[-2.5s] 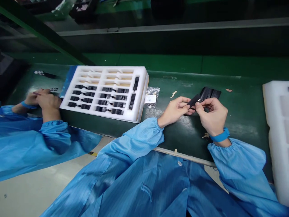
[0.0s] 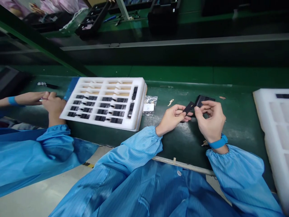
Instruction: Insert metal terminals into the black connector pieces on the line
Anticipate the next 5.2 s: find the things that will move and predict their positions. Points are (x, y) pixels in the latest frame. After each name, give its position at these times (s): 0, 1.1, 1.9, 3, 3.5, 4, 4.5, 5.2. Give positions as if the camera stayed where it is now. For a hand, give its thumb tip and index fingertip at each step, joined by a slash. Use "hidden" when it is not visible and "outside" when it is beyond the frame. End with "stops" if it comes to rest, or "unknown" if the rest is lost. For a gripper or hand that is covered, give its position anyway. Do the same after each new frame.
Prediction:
left hand: (190, 112)/(186, 110) (193, 117)/(186, 116) (188, 115)/(187, 113) (189, 114)/(188, 112) (189, 114)/(189, 111) (189, 112)/(188, 112) stops
right hand: (196, 109)/(201, 104) (194, 113)/(196, 114) (193, 112)/(196, 113) (196, 109)/(198, 110) (195, 109)/(198, 111) (196, 111)/(196, 110) (196, 114)/(197, 113) (202, 109)/(203, 110)

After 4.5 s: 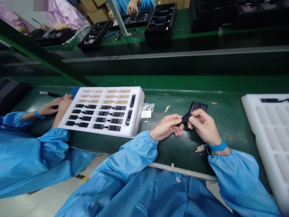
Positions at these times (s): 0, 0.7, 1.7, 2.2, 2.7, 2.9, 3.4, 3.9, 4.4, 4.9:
flat black connector piece: (185, 118) (185, 117) (187, 118) (186, 118) (189, 124) (188, 121) (186, 119) (204, 88) (221, 78) (221, 78)
pile of small metal terminal strips: (200, 148) (200, 148) (200, 148) (200, 148) (200, 148) (200, 148) (200, 148) (200, 148) (197, 134) (182, 130)
left hand: (183, 120)/(184, 121) (181, 119)/(184, 119) (182, 119)/(183, 120) (182, 119)/(184, 119) (184, 123)/(185, 124) (183, 120)/(188, 119) (184, 119)/(184, 118) (186, 120)/(188, 123) (196, 147)/(202, 146) (181, 119)/(181, 120)
right hand: (190, 119)/(191, 118) (195, 114)/(196, 115) (192, 113)/(194, 117) (192, 114)/(187, 110) (194, 115)/(185, 121) (190, 118)/(182, 117) (192, 114)/(187, 115) (211, 104)/(209, 103) (212, 104)/(210, 105) (186, 128)/(188, 126)

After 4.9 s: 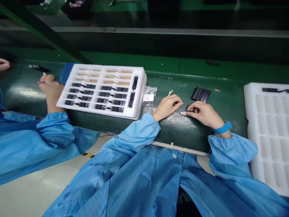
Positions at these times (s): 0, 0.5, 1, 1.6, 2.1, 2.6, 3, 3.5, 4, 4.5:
thin terminal strip: hidden hidden hidden (186, 107) (185, 107) (182, 105) (182, 104) (182, 103) (182, 102) (184, 103)
left hand: (182, 104)/(182, 105) (185, 115)/(185, 110) (184, 110)/(181, 110) (182, 106)/(183, 108) (184, 106)/(183, 106) (181, 105)/(182, 105) (181, 107)/(182, 104) (181, 107)/(183, 105) (177, 99)/(178, 100) (170, 95)/(172, 93)
right hand: (186, 113)/(188, 112) (187, 112)/(188, 113) (186, 111)/(186, 112) (191, 105)/(191, 107) (185, 109)/(186, 110) (184, 105)/(183, 106) (183, 107)/(180, 107) (183, 107)/(181, 108) (185, 104)/(184, 106) (185, 103)/(185, 105)

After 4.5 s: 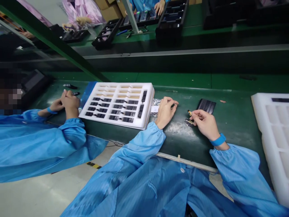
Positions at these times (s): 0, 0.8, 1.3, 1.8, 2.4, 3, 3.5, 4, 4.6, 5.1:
stack of black connector pieces: (206, 107) (206, 107) (206, 107) (206, 107) (206, 107) (204, 105) (201, 104) (204, 103) stops
thin terminal strip: (190, 113) (190, 113) (189, 113) (188, 112) (189, 109) hidden hidden (220, 101) (190, 104) (195, 109)
small beige backing strip: hidden (185, 113) (180, 105) (175, 97) hidden hidden hidden hidden hidden (178, 107)
left hand: (176, 105)/(177, 103) (186, 114)/(187, 113) (188, 119)/(188, 119) (174, 99)/(173, 98) (184, 112)/(185, 109) (184, 107)/(182, 112) (182, 102)/(184, 107) (184, 104)/(186, 110) (188, 111)/(190, 111) (188, 114)/(188, 114)

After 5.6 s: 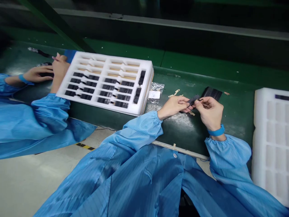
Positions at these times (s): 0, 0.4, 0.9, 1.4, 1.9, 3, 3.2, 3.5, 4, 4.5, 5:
left hand: (190, 105)/(192, 103) (192, 105)/(193, 104) (192, 105)/(193, 104) (193, 105)/(194, 104) (195, 105)/(194, 105) (192, 105)/(194, 104) (192, 105)/(194, 104) (193, 105)/(194, 104) (192, 104)/(191, 104) (190, 108)/(188, 107) (195, 110)/(189, 108)
right hand: (195, 102)/(197, 102) (194, 102)/(197, 103) (194, 102)/(198, 102) (197, 100)/(200, 102) (195, 102)/(199, 103) (195, 103)/(199, 103) (195, 103)/(199, 103) (196, 102)/(200, 103) (205, 100)/(208, 98) (196, 101)/(196, 100) (196, 103)/(198, 104)

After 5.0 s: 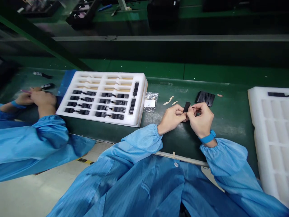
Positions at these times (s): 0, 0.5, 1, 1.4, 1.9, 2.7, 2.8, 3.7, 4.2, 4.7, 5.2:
flat black connector piece: (186, 107) (187, 108) (186, 105) (188, 108) (189, 110) (190, 109) (190, 110) (190, 110) (189, 112) (189, 116) (190, 110)
left hand: (190, 116)/(184, 114) (186, 113)/(186, 111) (187, 111)/(184, 112) (189, 112)/(185, 112) (189, 116)/(188, 117) (187, 113)/(187, 115) (187, 113)/(187, 116) (188, 114)/(188, 117) (187, 115)/(188, 118) (187, 118)/(187, 121) (186, 113)/(186, 116)
right hand: (190, 108)/(192, 109) (190, 108)/(193, 108) (197, 103)/(199, 104) (191, 107)/(194, 107) (192, 110)/(194, 108) (197, 105)/(197, 105) (197, 105)/(197, 106) (195, 103)/(197, 106) (193, 108)/(184, 106) (194, 107)/(189, 115) (186, 111)/(184, 107)

